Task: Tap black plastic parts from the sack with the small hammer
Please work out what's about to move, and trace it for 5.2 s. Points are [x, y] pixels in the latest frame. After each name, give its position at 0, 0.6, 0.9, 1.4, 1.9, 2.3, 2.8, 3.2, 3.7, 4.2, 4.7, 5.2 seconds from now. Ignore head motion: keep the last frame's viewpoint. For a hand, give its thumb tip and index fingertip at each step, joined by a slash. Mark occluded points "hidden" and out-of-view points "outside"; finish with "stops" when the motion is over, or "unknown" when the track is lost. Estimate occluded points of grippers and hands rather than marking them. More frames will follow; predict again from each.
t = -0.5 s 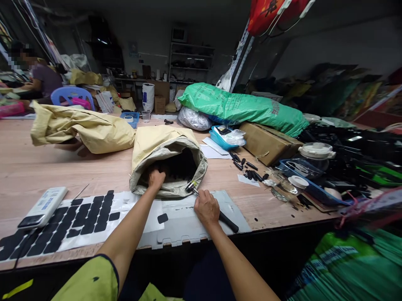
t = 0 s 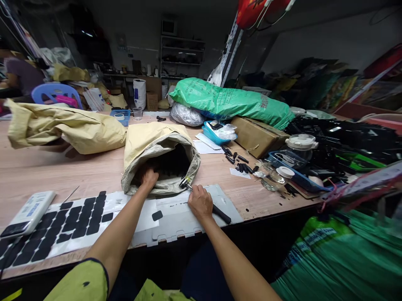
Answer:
small hammer with black handle: [206, 201] [206, 202] [206, 205] [200, 222] [193, 225] [208, 209] [208, 208] [208, 207] [208, 208] [208, 207] [207, 208] [202, 212]
black plastic part: hidden [176, 205] [174, 204] [174, 204] [172, 203] [174, 206] [183, 243] hidden hidden hidden hidden hidden
right hand: [194, 193]/[193, 191] [193, 192]/[192, 191] [192, 193]/[190, 187] [190, 210]/[185, 201] [183, 213]/[178, 204] [195, 195]/[193, 189] [194, 195]/[193, 191] [194, 196]/[193, 191] [194, 196]/[194, 192] [195, 196]/[194, 193] [194, 196]/[194, 192] [192, 199]/[189, 190]

